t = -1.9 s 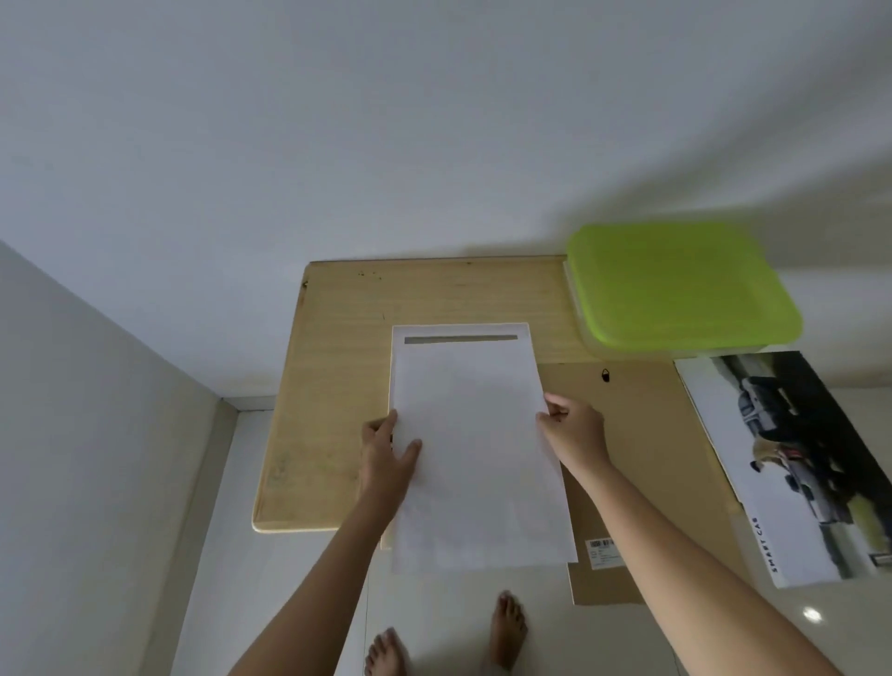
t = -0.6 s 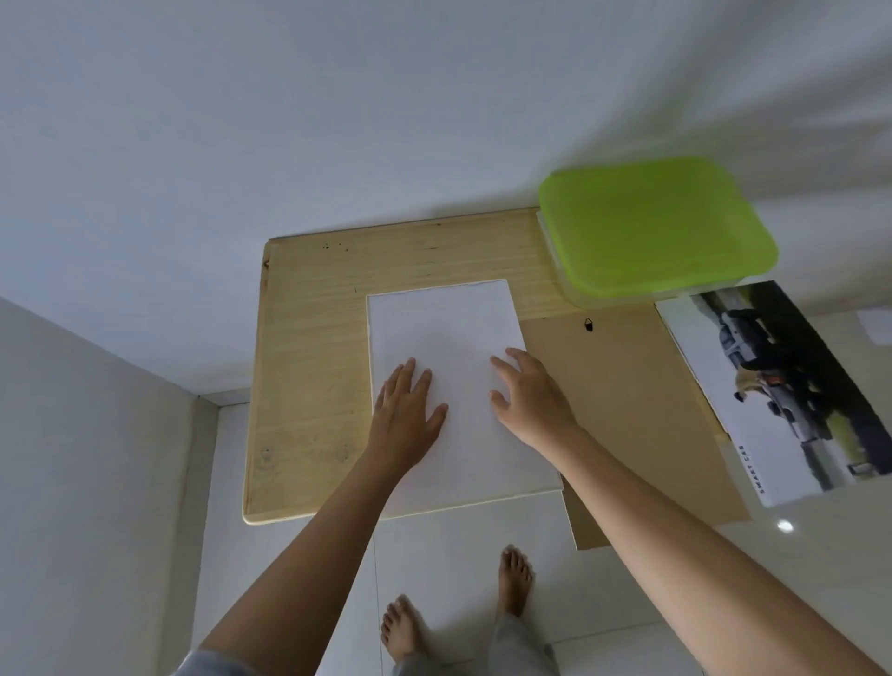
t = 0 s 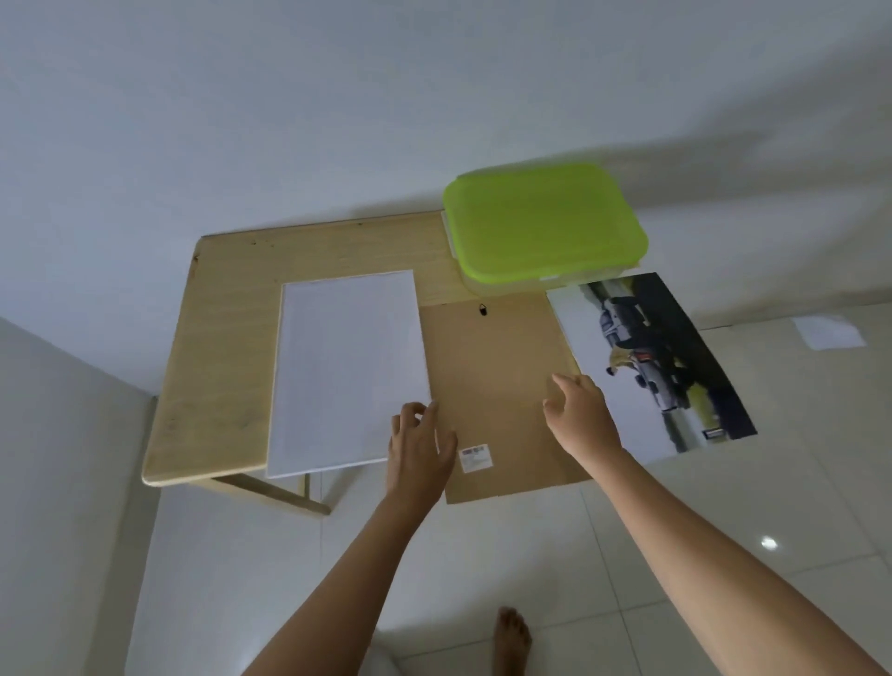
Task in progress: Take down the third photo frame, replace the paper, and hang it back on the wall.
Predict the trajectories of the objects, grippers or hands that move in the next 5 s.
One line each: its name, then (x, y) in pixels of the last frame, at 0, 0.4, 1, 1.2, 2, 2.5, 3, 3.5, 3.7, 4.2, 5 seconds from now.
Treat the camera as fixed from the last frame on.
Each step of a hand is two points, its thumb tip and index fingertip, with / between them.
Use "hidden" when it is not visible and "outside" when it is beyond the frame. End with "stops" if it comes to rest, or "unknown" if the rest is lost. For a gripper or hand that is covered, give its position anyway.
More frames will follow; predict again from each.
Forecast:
white picture frame: (348, 367) (348, 367) (348, 367) (348, 367) (348, 367) (348, 367) (348, 367) (357, 363) (358, 359) stops
brown backing board: (505, 390) (503, 389) (515, 390) (534, 386) (344, 363) (356, 369) (362, 364) (367, 363) (366, 360) stops
left hand: (450, 425)/(435, 399) (465, 476)/(439, 440) (485, 479)/(445, 450) (495, 481)/(458, 446) (288, 421)/(252, 398) (289, 419)/(266, 391) (294, 419)/(269, 387) (284, 424)/(275, 395) (289, 424)/(277, 392) (300, 423)/(274, 386) (306, 409)/(272, 377)
right hand: (550, 399)/(555, 374) (574, 426)/(575, 404) (605, 418)/(601, 380) (629, 419)/(630, 378) (409, 375)/(420, 341) (404, 394)/(420, 366) (404, 383)/(419, 359) (402, 411)/(428, 364) (399, 415)/(428, 360) (410, 409)/(425, 358) (390, 398)/(417, 354)

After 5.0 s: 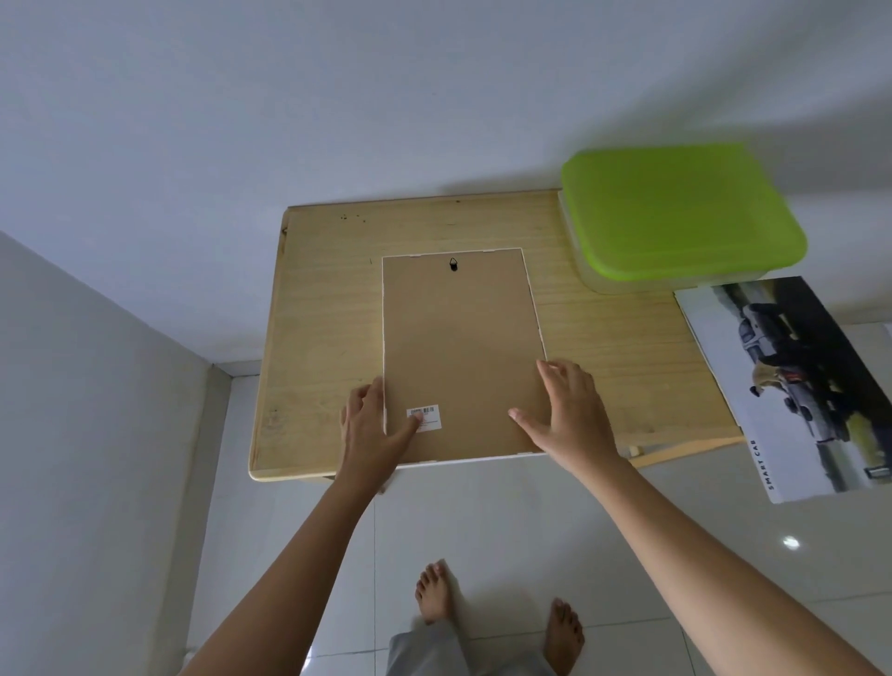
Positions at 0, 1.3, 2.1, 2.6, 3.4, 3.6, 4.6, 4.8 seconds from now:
left hand: (420, 412)/(380, 373) (390, 376)/(385, 351) (387, 347)/(384, 346) (392, 350)/(391, 352) (394, 349)/(392, 353) (397, 350)/(397, 356) (457, 299)/(435, 283) (456, 303)/(435, 279)
right hand: (513, 406)/(541, 359) (402, 384)/(395, 332) (398, 337)/(407, 296) (398, 338)/(405, 294) (397, 330)/(407, 299) (400, 331)/(407, 299) (472, 293)/(487, 262) (471, 294)/(486, 262)

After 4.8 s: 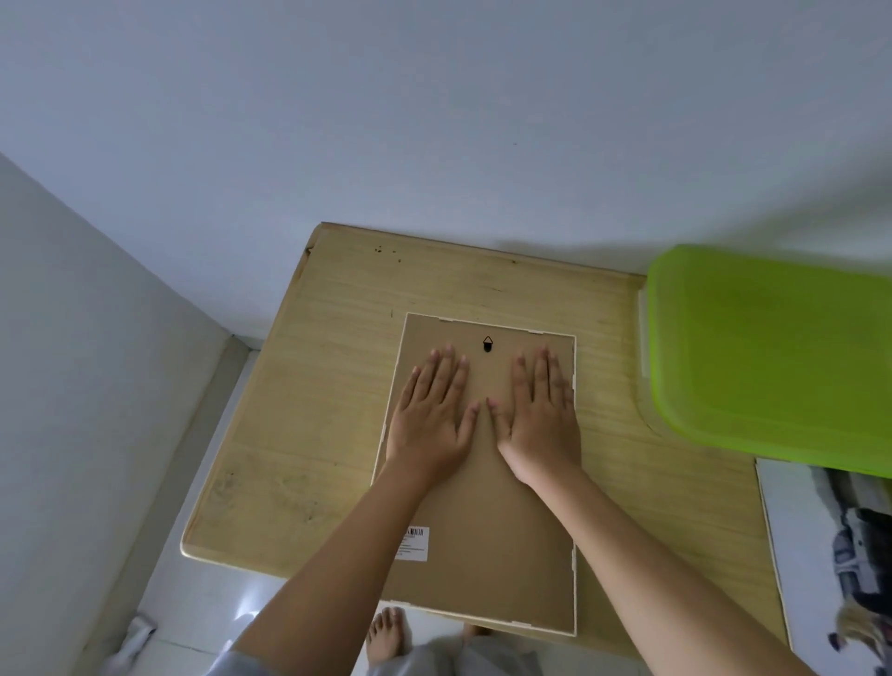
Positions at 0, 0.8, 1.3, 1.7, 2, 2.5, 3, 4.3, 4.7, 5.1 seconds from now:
white picture frame: (481, 454) (481, 454) (477, 467) (475, 463) (475, 442) (618, 271) (460, 291) hidden hidden hidden
brown backing board: (481, 454) (481, 454) (477, 467) (475, 463) (475, 442) (579, 363) hidden hidden hidden hidden
left hand: (473, 400)/(458, 358) (442, 447)/(430, 400) (443, 451)/(430, 394) (435, 441)/(423, 386) (478, 371)/(477, 316) unknown
right hand: (494, 395)/(524, 353) (500, 438)/(526, 407) (539, 460)/(582, 436) (547, 455)/(579, 410) (556, 422)/(596, 362) (638, 391)/(714, 242) (585, 383)/(659, 155) unknown

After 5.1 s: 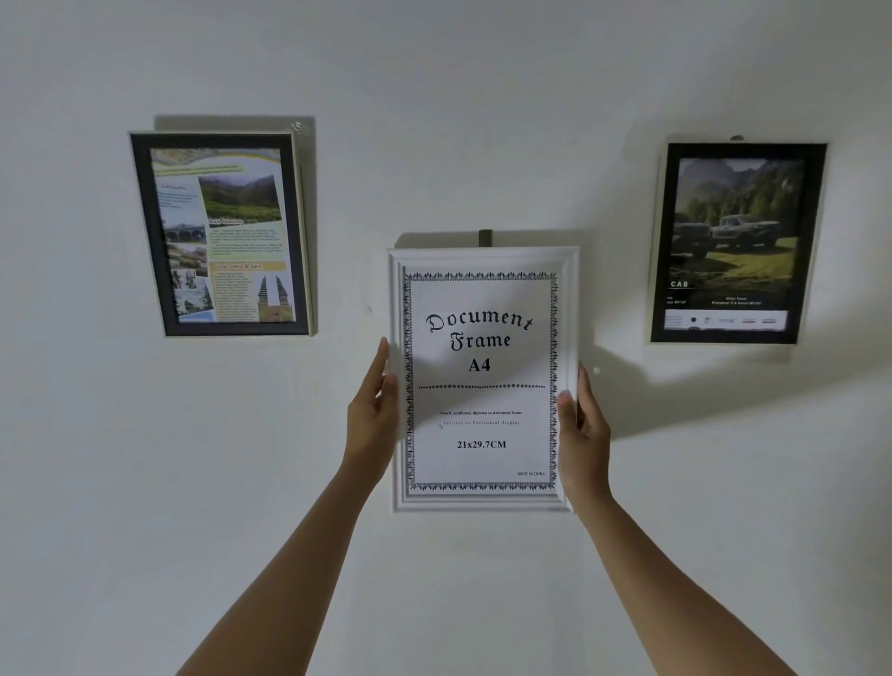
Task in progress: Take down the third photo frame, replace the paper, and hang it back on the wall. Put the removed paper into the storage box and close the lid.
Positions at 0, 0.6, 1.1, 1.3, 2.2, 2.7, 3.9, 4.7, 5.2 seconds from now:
white picture frame: (482, 382) (486, 382) (486, 381) (490, 366) (485, 351) (485, 349) (489, 347) (472, 362) (472, 362)
"Document Frame A4" paper insert: (481, 382) (484, 382) (484, 381) (489, 367) (483, 351) (484, 350) (488, 349) (473, 364) (473, 364)
left hand: (394, 373)/(388, 338) (398, 372)/(390, 336) (396, 374)/(386, 338) (394, 361)/(388, 322) (396, 343)/(387, 309) (399, 355)/(388, 319) (391, 384)/(381, 354) outside outside
right hand: (561, 395)/(576, 365) (566, 394)/(581, 365) (566, 396)/(581, 366) (575, 387)/(592, 357) (566, 372)/(584, 341) (567, 376)/(575, 347) (587, 398)/(588, 375) outside outside

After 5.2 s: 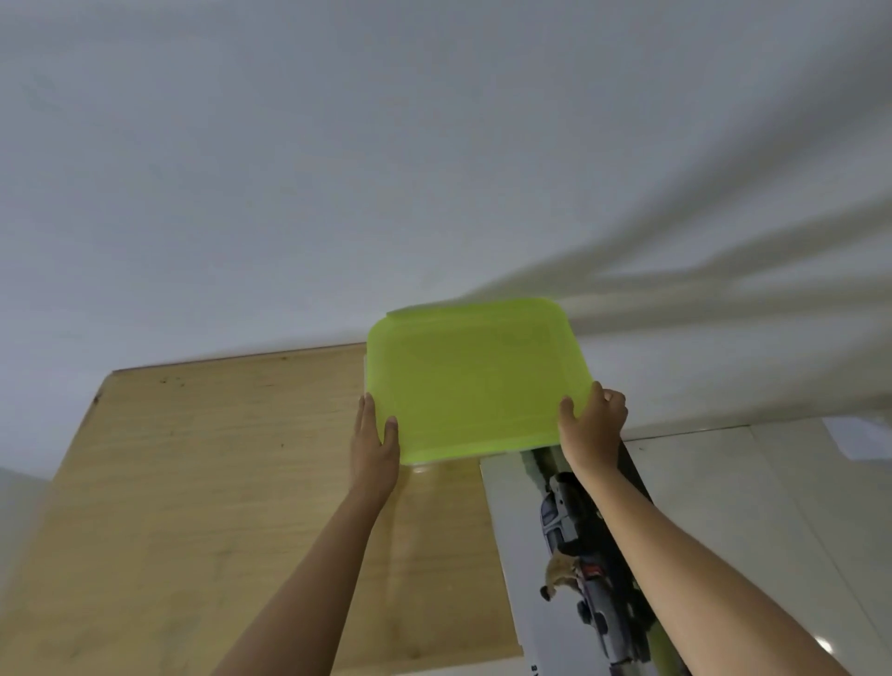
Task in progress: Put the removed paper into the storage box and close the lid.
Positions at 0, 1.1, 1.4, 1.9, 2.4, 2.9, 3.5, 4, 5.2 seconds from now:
green plastic lid: (478, 381) (288, 423) (156, 525) (178, 553) stops
car brochure sheet: (583, 565) (583, 565) (583, 565) (583, 565) (583, 565) (583, 565) (598, 592) (632, 591) (379, 285)
left hand: (391, 418)/(366, 394) (163, 492)/(146, 463) (3, 612)/outside (57, 634)/(39, 600) (235, 547)/(225, 513) (552, 587)/(535, 536) (541, 595)/(520, 542) (576, 582)/(552, 522) (332, 288)/(328, 191)
right hand: (569, 398)/(584, 396) (389, 441)/(422, 412) (248, 528)/(292, 494) (265, 566)/(301, 542) (451, 529)/(467, 500) (671, 578)/(686, 559) (679, 586)/(680, 579) (752, 609)/(733, 573) (487, 379)/(491, 343)

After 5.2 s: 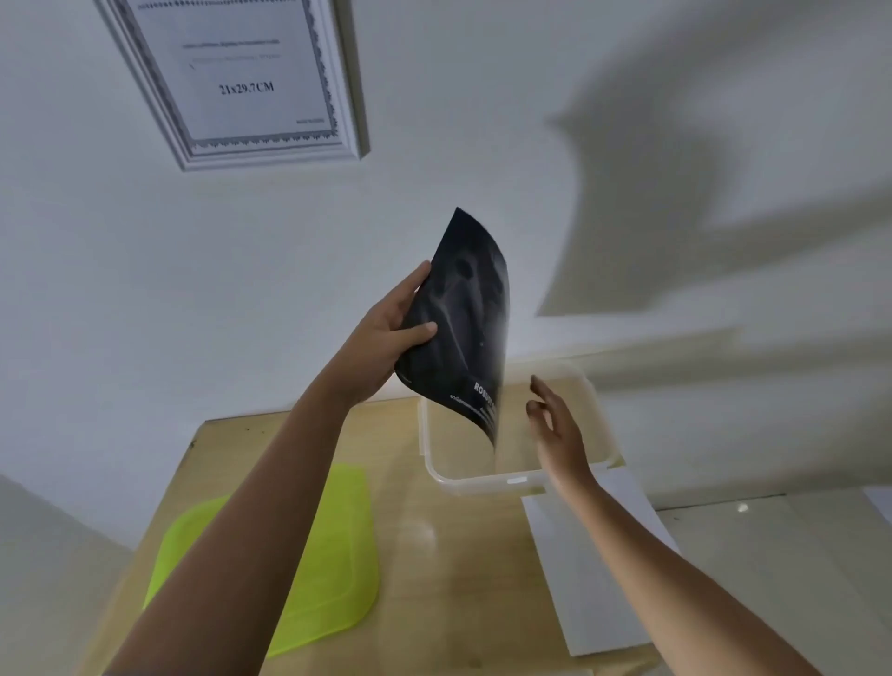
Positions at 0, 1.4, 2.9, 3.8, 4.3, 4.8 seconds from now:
car brochure sheet: (460, 328) (523, 420) (532, 427) stops
blank white paper sheets: (596, 565) (596, 565) (596, 565) (612, 576) (640, 579) (543, 496)
left hand: (433, 328)/(430, 270) (456, 440)/(441, 418) (567, 494)/(562, 472) (606, 608)/(562, 562) (601, 538)/(561, 476) (488, 478)/(465, 432)
right hand: (529, 405)/(530, 379) (579, 421)/(584, 399) (646, 482)/(646, 463) (678, 596)/(665, 552) (711, 579)/(683, 530) (612, 481)/(613, 455)

